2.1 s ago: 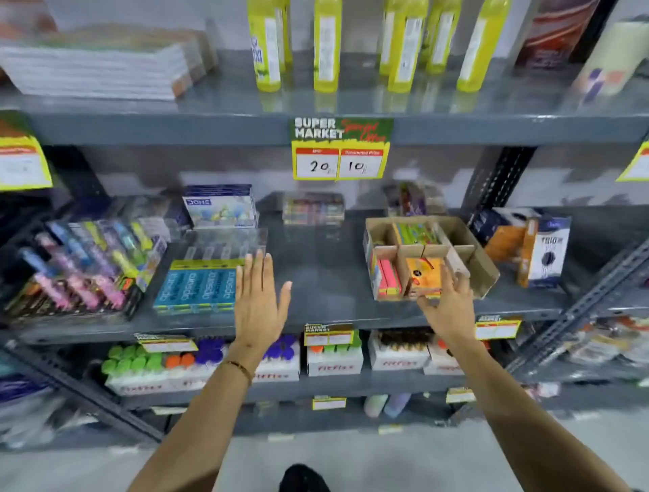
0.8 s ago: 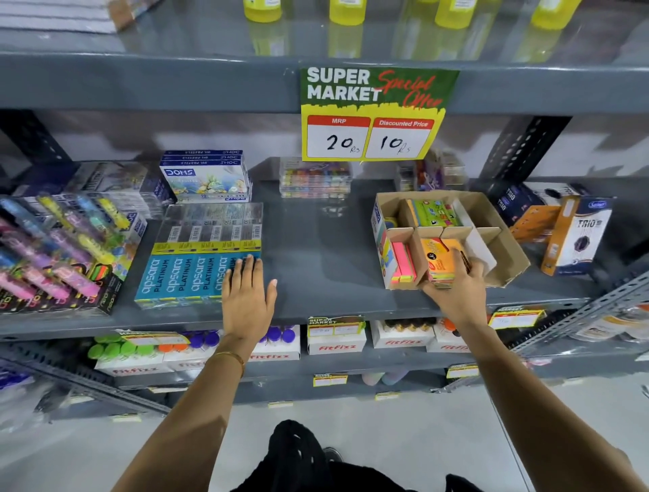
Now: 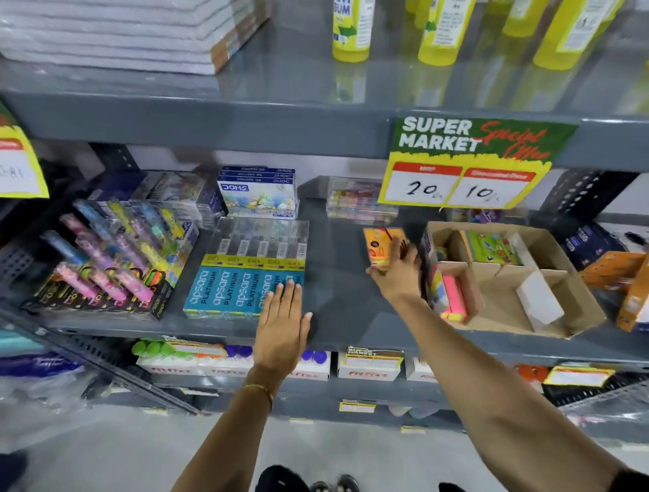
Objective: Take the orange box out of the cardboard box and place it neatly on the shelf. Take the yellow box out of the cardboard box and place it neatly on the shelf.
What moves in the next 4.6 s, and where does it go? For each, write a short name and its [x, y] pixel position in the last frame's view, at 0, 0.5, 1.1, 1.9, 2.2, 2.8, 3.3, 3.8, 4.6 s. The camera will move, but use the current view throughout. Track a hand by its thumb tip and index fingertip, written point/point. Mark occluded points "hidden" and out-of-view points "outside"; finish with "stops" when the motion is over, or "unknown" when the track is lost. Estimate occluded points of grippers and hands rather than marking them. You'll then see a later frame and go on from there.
orange sticky-note box: [383, 246] [383, 249] [339, 311] [339, 311] [339, 311] [339, 311] [339, 311] hidden hidden
yellow sticky-note box: hidden hidden [390, 248] [391, 313] [389, 315] [389, 315] [389, 315] [389, 315] hidden
pink sticky-note box: hidden hidden hidden [388, 253] [383, 253] [333, 262] stops
orange sticky-note box: hidden hidden hidden hidden hidden [389, 254] [383, 251] [338, 307] [339, 311]
yellow sticky-note box: hidden hidden hidden hidden hidden hidden hidden [388, 259] [390, 296]
right hand: [368, 269]/[399, 238] [391, 268]/[382, 245] [367, 280]/[364, 255] [400, 367]/[393, 341] [405, 279]/[394, 242] [352, 280]/[335, 259] [370, 260]/[395, 248] [316, 321]/[343, 308] [373, 304]/[398, 290]

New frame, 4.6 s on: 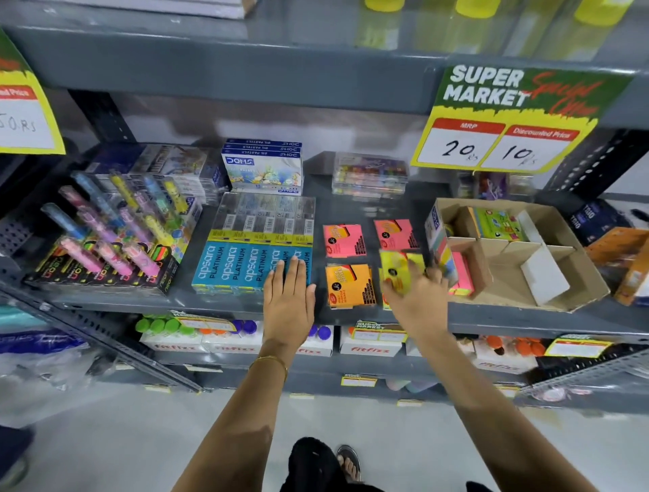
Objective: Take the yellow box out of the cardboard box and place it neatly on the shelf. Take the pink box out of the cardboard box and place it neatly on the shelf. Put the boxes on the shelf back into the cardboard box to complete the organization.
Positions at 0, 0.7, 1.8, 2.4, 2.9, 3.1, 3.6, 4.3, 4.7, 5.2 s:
orange sticky-note box: [350, 285] [350, 285] [350, 285] [350, 285] [350, 285] [350, 285] [344, 277] [491, 255] [505, 271] [508, 274]
yellow sticky-note box: [401, 271] [404, 290] stops
pink sticky-note box: [396, 234] [392, 224] [412, 224] [507, 278] [515, 285] [515, 285] [515, 285] hidden hidden hidden
left hand: [310, 279]/[299, 268] [311, 280]/[301, 267] [323, 273]/[313, 261] [322, 273]/[312, 264] [321, 273]/[311, 259] [304, 274]/[291, 263] [303, 276]/[291, 266] [369, 278]/[357, 264] [370, 281]/[356, 268] [370, 281]/[356, 274]
right hand: [384, 279]/[408, 266] [372, 233]/[404, 229] [399, 243]/[422, 232] [478, 295]/[498, 289] [463, 256]/[462, 253] [348, 277]/[361, 264] [321, 283]/[357, 264] [464, 271]/[504, 249] [478, 285]/[504, 265] [509, 300]/[495, 279]

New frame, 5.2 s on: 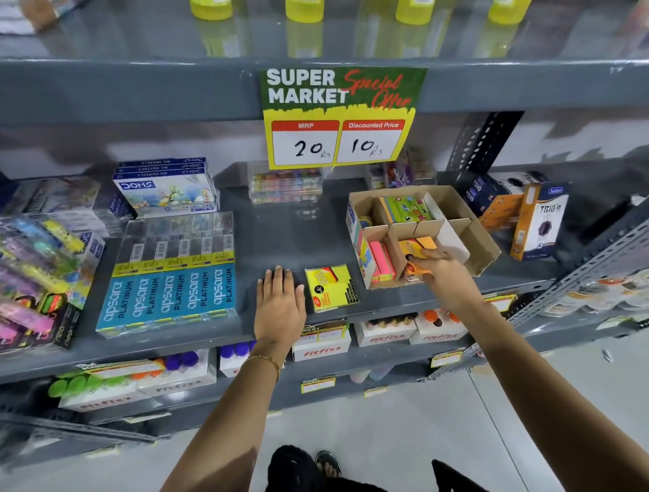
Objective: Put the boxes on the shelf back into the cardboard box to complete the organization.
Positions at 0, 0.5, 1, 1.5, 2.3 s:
yellow sticky-note box: [331, 287] [331, 287] [333, 279] [422, 252] [421, 251]
left hand: [297, 285]/[285, 280] [285, 288]/[273, 276] [294, 291]/[282, 285] [336, 296]/[321, 288] [412, 276]/[410, 257]
right hand: [425, 276]/[411, 259] [371, 266]/[367, 254] [320, 304]/[343, 271] [404, 271]/[429, 251] [452, 264]/[432, 247]

